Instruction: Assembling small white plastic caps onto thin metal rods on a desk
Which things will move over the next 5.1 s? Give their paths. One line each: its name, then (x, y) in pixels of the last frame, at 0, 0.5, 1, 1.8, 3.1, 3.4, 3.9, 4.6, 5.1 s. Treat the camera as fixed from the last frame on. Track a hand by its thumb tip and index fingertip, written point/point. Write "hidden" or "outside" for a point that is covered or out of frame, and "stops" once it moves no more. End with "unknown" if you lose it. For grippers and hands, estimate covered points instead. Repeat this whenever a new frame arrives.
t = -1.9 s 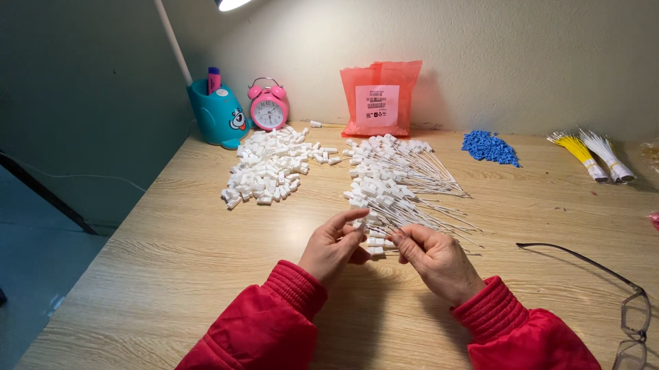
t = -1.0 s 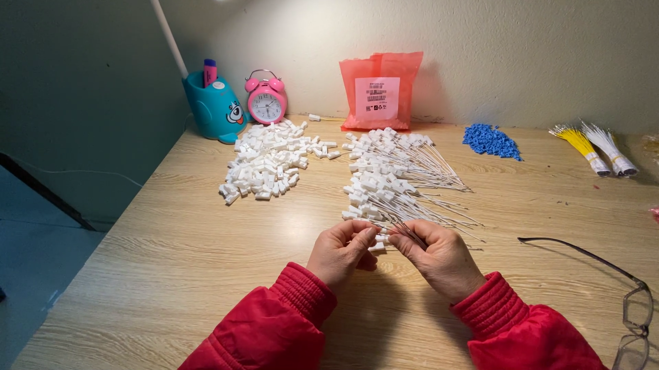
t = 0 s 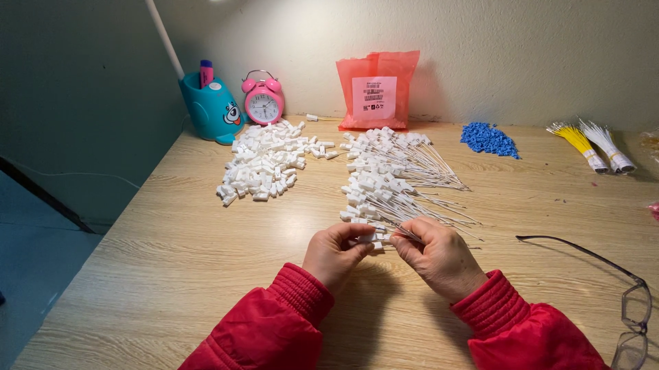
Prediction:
white plastic cap: hidden hidden hidden hidden (360, 229) (369, 238) (366, 236) (368, 241) (374, 241)
left hand: (376, 246)/(375, 227) (378, 248)/(375, 225) (376, 249)/(371, 221) (342, 216)/(334, 189) (360, 234)/(362, 231) (364, 238)/(371, 231) (360, 234)/(365, 230) (363, 232)/(367, 234) (370, 235)/(370, 236)

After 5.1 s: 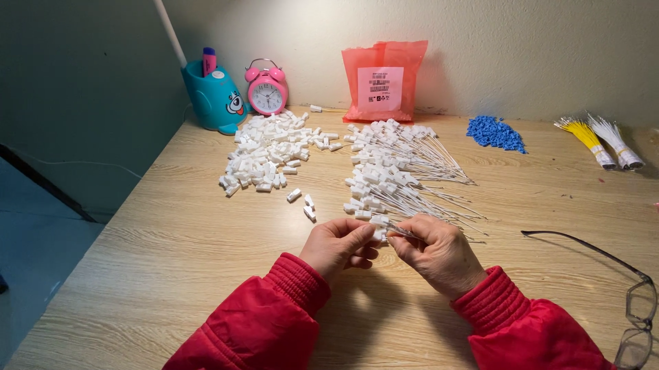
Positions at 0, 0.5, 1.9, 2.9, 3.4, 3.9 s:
bunch of thin rods: (404, 232) (400, 231) (389, 222) (405, 225) stops
white plastic cap: (310, 213) (310, 213) (368, 222) (370, 225) (377, 221) (376, 223)
left hand: (374, 228)/(374, 228) (377, 228)/(375, 228) (371, 233)/(375, 215) (365, 222)/(366, 212) (367, 224)/(366, 217) (371, 225)/(368, 219)

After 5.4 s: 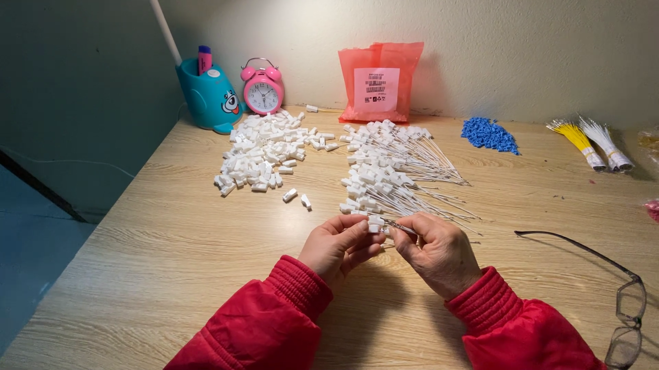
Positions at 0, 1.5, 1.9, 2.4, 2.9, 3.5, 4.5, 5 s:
bunch of thin rods: (402, 227) (407, 203) (398, 214) (399, 219) (409, 220) (408, 224) (401, 227) (403, 212)
white plastic cap: (305, 200) hidden (357, 214) (372, 224) (368, 225) (374, 225) (378, 228) hidden
left hand: (368, 223)/(367, 220) (311, 209)/(309, 211) (352, 208)/(356, 207) (374, 225)/(377, 226) (367, 234)/(372, 216) (366, 230)/(372, 219) (373, 228)/(376, 222) (292, 199)/(287, 186)
right hand: (395, 229)/(393, 229) (409, 217)/(403, 207) (394, 223)/(393, 226) (388, 226)/(387, 228) (397, 231)/(396, 230) (399, 232)/(397, 232) (393, 233)/(389, 230) (407, 218)/(400, 216)

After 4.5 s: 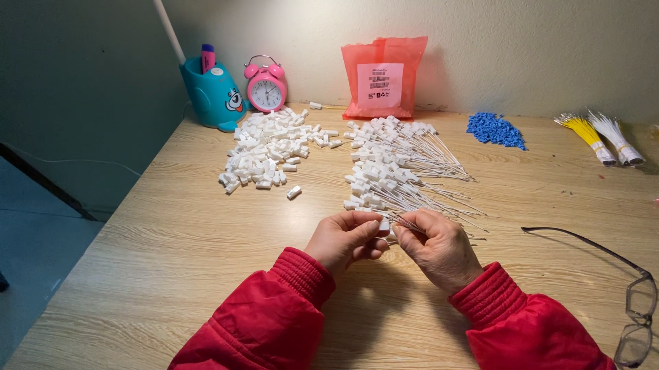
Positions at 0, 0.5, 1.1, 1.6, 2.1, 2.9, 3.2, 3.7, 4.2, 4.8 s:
bunch of thin rods: (406, 223) (408, 208) (395, 215) (396, 220) (411, 212) (413, 216) (410, 220) (406, 223) (401, 224) (403, 211)
white plastic cap: (293, 192) (297, 190) (377, 216) (379, 219) (372, 216) (379, 216) (381, 218) (384, 222) (385, 224) hidden
left hand: (378, 225)/(380, 219) (296, 196)/(292, 183) (369, 220)/(377, 209) (378, 220)/(379, 214) (372, 217)/(371, 204) (374, 218)/(372, 207) (374, 221)/(373, 210) (379, 226)/(376, 215) (380, 228)/(378, 217) (308, 181)/(296, 158)
right hand: (398, 229)/(394, 226) (412, 214)/(405, 212) (397, 225)/(389, 230) (395, 226)/(388, 225) (404, 223)/(401, 224) (405, 226)/(403, 226) (401, 227)/(401, 227) (397, 229)/(395, 227) (394, 231)/(390, 228) (406, 220)/(403, 214)

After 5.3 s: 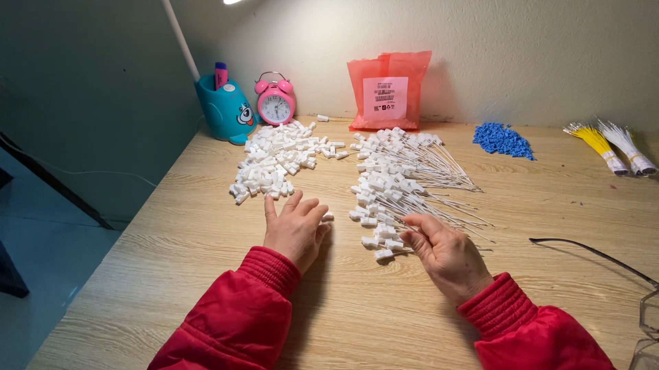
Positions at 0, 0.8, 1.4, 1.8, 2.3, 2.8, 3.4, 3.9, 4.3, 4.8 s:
bunch of thin rods: (408, 225) (404, 231) (401, 234) (411, 231) (414, 235) (413, 241) (408, 242) (405, 242) (414, 220) (407, 230)
white plastic cap: (327, 217) (326, 216) (326, 216) (326, 216) (326, 216) (326, 216) (326, 216) (326, 216) (331, 216) (379, 228)
left hand: (326, 229)/(324, 210) (368, 237)/(372, 229) (382, 235)/(383, 233) (376, 232)/(378, 226) (380, 245)/(376, 231) (385, 248)/(381, 233) (388, 251)/(386, 239) (388, 247)/(386, 237) (329, 222)/(331, 216) (380, 232)/(382, 223)
right hand: (409, 230)/(402, 221) (404, 235)/(397, 232) (403, 237)/(398, 232) (404, 239)/(400, 238) (406, 244)/(406, 242) (403, 244)/(402, 242) (397, 246)/(396, 245) (395, 244)/(392, 243) (417, 222)/(410, 216) (408, 232)/(408, 232)

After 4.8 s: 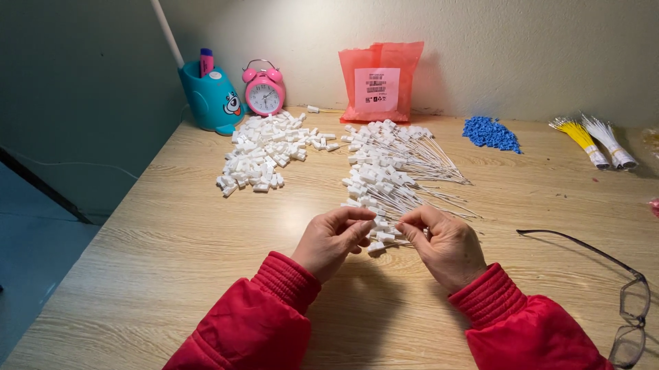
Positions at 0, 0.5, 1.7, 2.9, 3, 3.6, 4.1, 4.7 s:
pile of capped rods: (395, 176) (395, 176) (395, 176) (395, 176) (395, 176) (388, 183) (380, 196) (391, 205)
left hand: (372, 225)/(374, 216) (375, 229)/(376, 223) (367, 226)/(371, 223) (376, 220)/(376, 215) (375, 222)/(377, 217) (335, 176)/(335, 167) (331, 153)/(332, 142) (324, 154)/(325, 143)
right hand: (400, 224)/(400, 224) (388, 228)/(387, 226) (395, 231)/(395, 234) (393, 226)/(391, 223) (404, 207)/(401, 200) (369, 155)/(371, 150) (357, 174)/(358, 167) (375, 153)/(379, 134)

